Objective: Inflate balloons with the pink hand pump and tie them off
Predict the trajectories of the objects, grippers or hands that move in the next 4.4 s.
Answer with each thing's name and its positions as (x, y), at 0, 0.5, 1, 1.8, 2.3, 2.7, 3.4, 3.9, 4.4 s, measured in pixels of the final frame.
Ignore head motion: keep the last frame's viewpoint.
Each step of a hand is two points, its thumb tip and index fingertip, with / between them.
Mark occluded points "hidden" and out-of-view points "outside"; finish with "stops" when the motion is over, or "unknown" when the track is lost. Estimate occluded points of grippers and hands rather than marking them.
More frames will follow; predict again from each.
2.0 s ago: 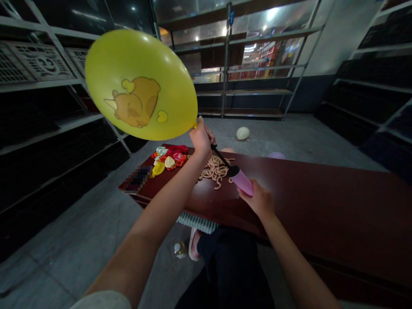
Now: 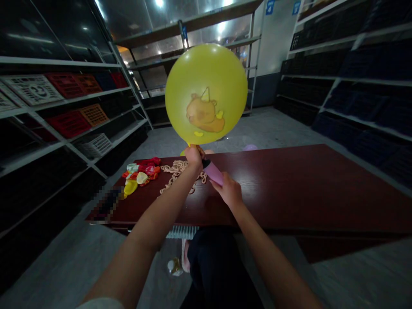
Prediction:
yellow balloon with cartoon print: (206, 94) (117, 158) (64, 122) (115, 164) (78, 153) (151, 97) (110, 150) (98, 118) (168, 118)
pink hand pump: (214, 173) (201, 185) (208, 176) (204, 181) (202, 183) (213, 174) (200, 186) (206, 180) (214, 175)
left hand: (197, 145)/(196, 151) (146, 149)/(147, 159) (154, 123)/(159, 139) (169, 151)/(170, 159) (140, 146)/(143, 156) (183, 138)/(186, 148) (157, 162)/(156, 169) (153, 135)/(156, 147) (195, 145)/(199, 154)
right hand: (211, 180)/(219, 178) (205, 192)/(210, 183) (209, 184)/(215, 180) (206, 189)/(212, 182) (207, 189)/(212, 182) (212, 181)/(220, 178) (206, 192)/(211, 185) (210, 185)/(212, 181) (216, 181)/(217, 171)

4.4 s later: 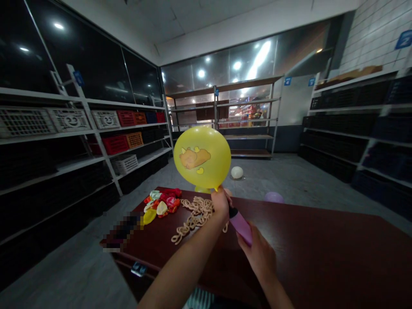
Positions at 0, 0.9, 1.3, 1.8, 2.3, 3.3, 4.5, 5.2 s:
yellow balloon with cartoon print: (202, 158) (186, 177) (222, 171) (226, 178) (228, 173) (231, 170) (220, 177) (219, 178)
pink hand pump: (240, 225) (252, 258) (239, 247) stops
left hand: (221, 186)/(225, 197) (206, 194)/(204, 202) (223, 207)/(225, 211) (231, 208)/(225, 210) (222, 206)/(223, 205) (228, 201)/(232, 204) (226, 200)/(225, 192) (226, 198)/(230, 193)
right hand: (241, 233)/(241, 220) (221, 249)/(217, 240) (229, 213)/(218, 199) (232, 206)/(229, 208) (235, 197)/(236, 199) (238, 193)/(238, 196) (230, 200)/(229, 201) (230, 199)/(229, 202)

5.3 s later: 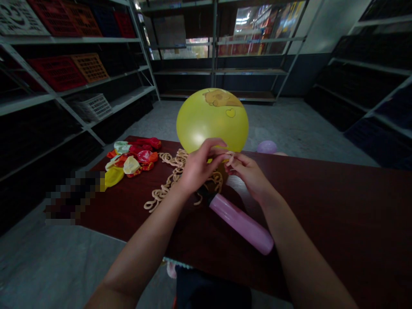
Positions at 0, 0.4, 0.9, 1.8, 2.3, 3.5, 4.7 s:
yellow balloon with cartoon print: (212, 121) (217, 121) (213, 119) (226, 123) (245, 121) (214, 126) (231, 122)
tan tie string: (231, 159) (234, 155) (233, 154) (232, 153) (225, 157) (236, 164) (223, 155)
left hand: (225, 157)/(227, 146) (233, 168)/(236, 154) (224, 157)/(231, 155) (225, 147)/(222, 147) (227, 150)/(225, 152) (229, 165)/(237, 163) (220, 153)/(218, 152)
right hand: (226, 158)/(223, 160) (227, 160)/(225, 156) (227, 156)/(224, 158) (242, 148)/(234, 156) (221, 164)/(215, 164) (239, 155)/(244, 166) (231, 163)/(225, 162)

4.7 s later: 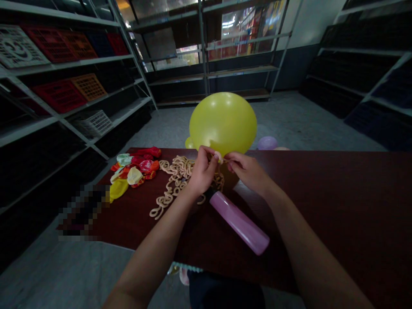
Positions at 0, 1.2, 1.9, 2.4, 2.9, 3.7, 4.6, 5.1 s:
yellow balloon with cartoon print: (223, 124) (226, 126) (218, 125) (228, 124) (238, 127) (224, 123) (218, 119) (226, 122)
tan tie string: (220, 157) (221, 166) (225, 148) (224, 157) (219, 157) (224, 155) (224, 154) (218, 155)
left hand: (216, 155)/(214, 155) (223, 151)/(213, 151) (225, 160)/(233, 150) (222, 156)/(222, 157) (218, 155)/(219, 161) (226, 161)/(228, 152) (223, 159)/(225, 155) (213, 150)/(213, 151)
right hand: (228, 163)/(223, 163) (216, 162)/(215, 163) (226, 155)/(226, 157) (226, 161)/(222, 162) (223, 164)/(217, 165) (227, 154)/(229, 155) (226, 156)/(228, 159) (219, 158)/(221, 165)

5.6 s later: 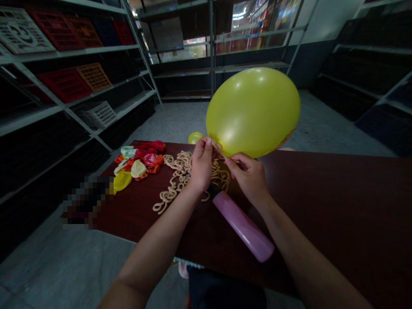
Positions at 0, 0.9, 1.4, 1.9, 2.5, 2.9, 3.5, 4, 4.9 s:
yellow balloon with cartoon print: (253, 112) (244, 119) (244, 123) (247, 121) (239, 109) (242, 99) (253, 124) hidden hidden
cream balloon: (138, 169) (138, 169) (138, 169) (138, 169) (138, 169) (138, 169) (138, 169) (138, 169) (141, 161)
tan tie string: (219, 150) (233, 151) (216, 154) (217, 153) (222, 154) (229, 130) hidden hidden hidden
left hand: (210, 139)/(214, 144) (230, 148)/(232, 151) (207, 138)/(214, 144) (208, 137)/(213, 143) (211, 138)/(216, 145) (228, 120)/(230, 121) (202, 149)/(203, 146) (150, 188)/(154, 182) (130, 158)/(137, 159)
right hand: (224, 158)/(228, 168) (236, 151)/(236, 158) (221, 163)/(223, 172) (223, 163)/(225, 172) (228, 160)/(227, 167) (237, 157)/(234, 160) (243, 160)/(238, 165) (231, 195)/(232, 186) (244, 219)/(233, 213)

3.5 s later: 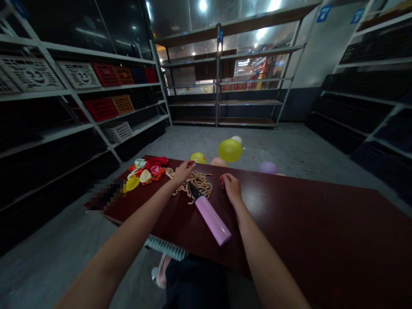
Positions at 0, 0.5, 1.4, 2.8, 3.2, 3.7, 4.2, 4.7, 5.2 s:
pink hand pump: (211, 218) (211, 218) (214, 219) (210, 239) (212, 236) (213, 236) (213, 236) (211, 239) (208, 240)
cream balloon: (145, 176) (145, 176) (147, 170) (179, 163) (185, 169) (186, 171) (188, 174) (185, 171) (176, 177)
left hand: (194, 165)/(195, 163) (152, 191)/(155, 187) (142, 167)/(147, 168) (184, 168)/(178, 160) (190, 172)/(182, 163) (191, 170)/(181, 164) (189, 176)/(187, 177) (191, 166)/(203, 169) (186, 170)/(200, 175)
right hand: (222, 176)/(220, 179) (208, 199)/(212, 195) (211, 212)/(208, 213) (206, 234)/(203, 227) (208, 232)/(204, 223) (210, 232)/(204, 225) (210, 231)/(206, 224) (209, 235)/(203, 227) (203, 237)/(200, 223)

